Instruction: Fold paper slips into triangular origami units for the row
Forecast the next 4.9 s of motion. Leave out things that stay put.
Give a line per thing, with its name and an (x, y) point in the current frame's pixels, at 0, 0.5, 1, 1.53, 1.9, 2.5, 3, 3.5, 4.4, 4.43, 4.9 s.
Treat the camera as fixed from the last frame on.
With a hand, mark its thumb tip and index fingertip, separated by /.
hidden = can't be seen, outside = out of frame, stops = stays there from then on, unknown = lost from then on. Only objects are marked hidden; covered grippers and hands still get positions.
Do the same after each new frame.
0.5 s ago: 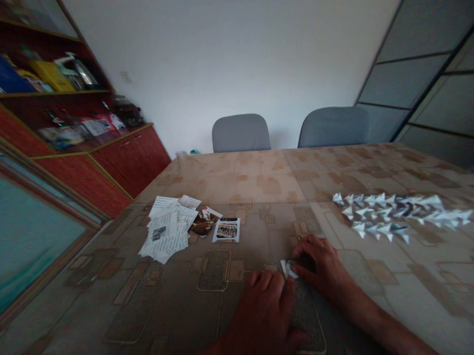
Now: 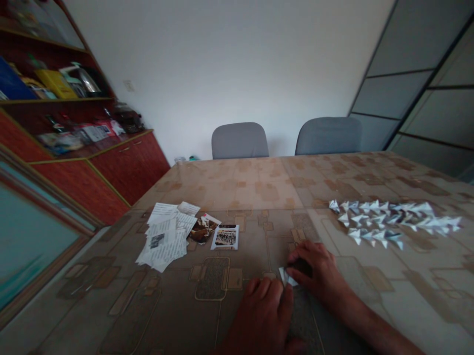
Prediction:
left hand: (307, 349)/(291, 292) (301, 339)/(289, 294) (292, 327)/(287, 292) (289, 325)/(288, 291) (278, 299)/(283, 293) (279, 296)/(287, 287) (281, 296)/(287, 289) (274, 285)/(279, 267) (274, 275)/(274, 286) (275, 275)/(274, 286) (282, 291)/(277, 285)
right hand: (294, 267)/(291, 265) (296, 266)/(294, 270) (290, 267)/(292, 266) (292, 264)/(293, 269) (293, 263)/(296, 270) (291, 269)/(293, 274) (291, 262)/(295, 274) (291, 263)/(293, 273) (293, 277)/(289, 273) (292, 278)/(289, 273) (290, 280)/(296, 290)

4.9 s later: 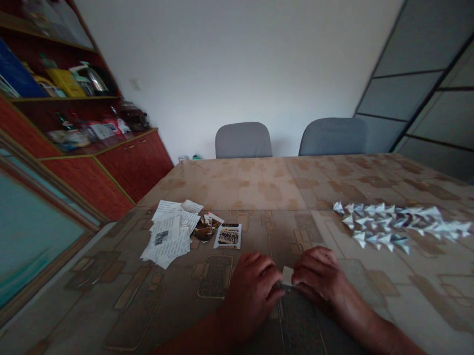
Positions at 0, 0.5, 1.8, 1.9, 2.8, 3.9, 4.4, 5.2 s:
left hand: (285, 292)/(280, 285) (286, 286)/(285, 290) (291, 328)/(290, 289) (291, 328)/(289, 289) (294, 331)/(291, 294) (292, 329)/(289, 292) (291, 328)/(288, 290) (285, 294)/(283, 291)
right hand: (292, 281)/(299, 291) (297, 285)/(301, 295) (301, 280)/(299, 285) (301, 280)/(299, 286) (299, 280)/(300, 287) (301, 280)/(301, 281) (301, 278)/(298, 274) (296, 274)/(299, 280)

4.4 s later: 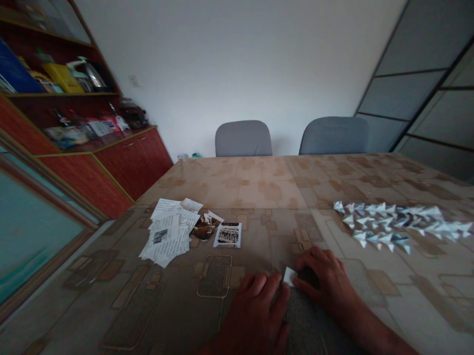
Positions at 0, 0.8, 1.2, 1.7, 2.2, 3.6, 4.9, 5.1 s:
small folded white paper slip: (290, 276) (290, 280) (287, 273) (289, 274) (299, 285) (282, 284) (284, 275) (284, 274)
left hand: (291, 327)/(288, 289) (285, 294)/(283, 290) (288, 279)/(285, 296) (293, 282)/(296, 294) (281, 294)/(288, 299) (281, 288)/(284, 288) (283, 286)/(279, 282) (282, 283)/(278, 280)
right hand: (301, 277)/(299, 273) (296, 273)/(300, 280) (293, 279)/(297, 280) (298, 271)/(296, 285) (297, 270)/(306, 281) (293, 288)/(290, 291) (289, 281)/(290, 284) (290, 276)/(292, 283)

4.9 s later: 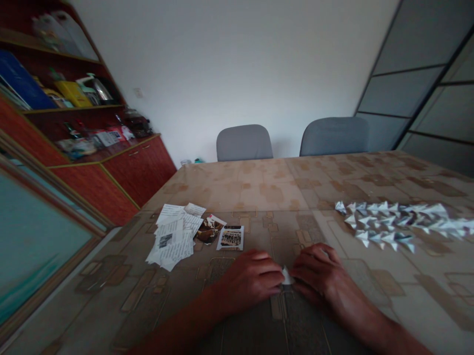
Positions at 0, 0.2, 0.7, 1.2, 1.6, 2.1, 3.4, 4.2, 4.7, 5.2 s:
left hand: (285, 288)/(281, 284) (285, 284)/(281, 282) (284, 279)/(282, 284) (278, 276)/(280, 276) (278, 276)/(280, 275) (278, 274)/(277, 274) (269, 272)/(279, 269) (281, 276)/(283, 281) (283, 286)/(284, 286) (276, 285)/(281, 288)
right hand: (292, 282)/(293, 285) (293, 277)/(295, 285) (294, 275)/(298, 288) (299, 278)/(297, 285) (297, 277)/(299, 284) (298, 277)/(297, 279) (294, 273)/(285, 268) (288, 273)/(291, 270) (291, 267)/(291, 281) (292, 279)/(290, 285)

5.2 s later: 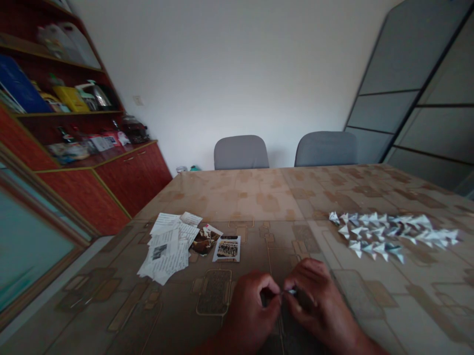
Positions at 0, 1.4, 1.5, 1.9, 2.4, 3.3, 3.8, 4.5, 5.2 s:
small folded white paper slip: (290, 291) (284, 279) (284, 278) (285, 282) (283, 290) (284, 289) (285, 290) (286, 284) (284, 280)
left hand: (273, 298)/(278, 302) (281, 285)/(277, 295) (280, 284)/(276, 295) (283, 287)/(279, 287) (286, 291)/(280, 294) (286, 288)/(279, 289) (288, 290)/(284, 295) (288, 298)/(285, 299) (287, 290)/(277, 279)
right hand: (289, 292)/(287, 298) (288, 278)/(288, 292) (292, 273)/(292, 290) (292, 283)/(293, 290) (291, 286)/(291, 290) (295, 297)/(288, 297) (295, 300)/(287, 300) (296, 294)/(295, 301) (293, 282)/(300, 290)

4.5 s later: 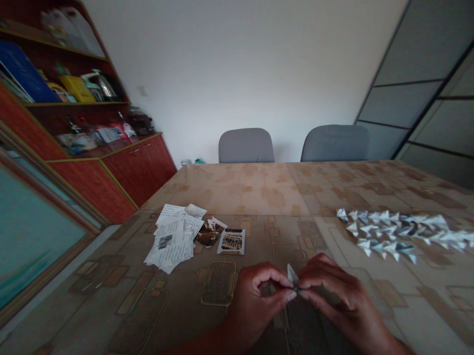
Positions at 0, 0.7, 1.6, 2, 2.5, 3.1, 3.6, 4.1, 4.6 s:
small folded white paper slip: (293, 279) (289, 275) (287, 273) (285, 270) (290, 278) (294, 276) (297, 283) (292, 284) (292, 286)
left hand: (294, 293)/(291, 294) (292, 285)/(283, 274) (290, 283)/(285, 294) (289, 278)/(286, 291) (292, 286)/(287, 295) (289, 286)/(286, 295) (291, 287)/(297, 292) (286, 282)/(290, 288) (286, 279)/(289, 286)
right hand: (303, 290)/(301, 296) (299, 277)/(306, 286) (295, 279)/(297, 289) (301, 272)/(303, 286) (299, 279)/(305, 294) (298, 275)/(305, 294) (299, 278)/(312, 304) (301, 281)/(301, 292) (298, 279)/(302, 292)

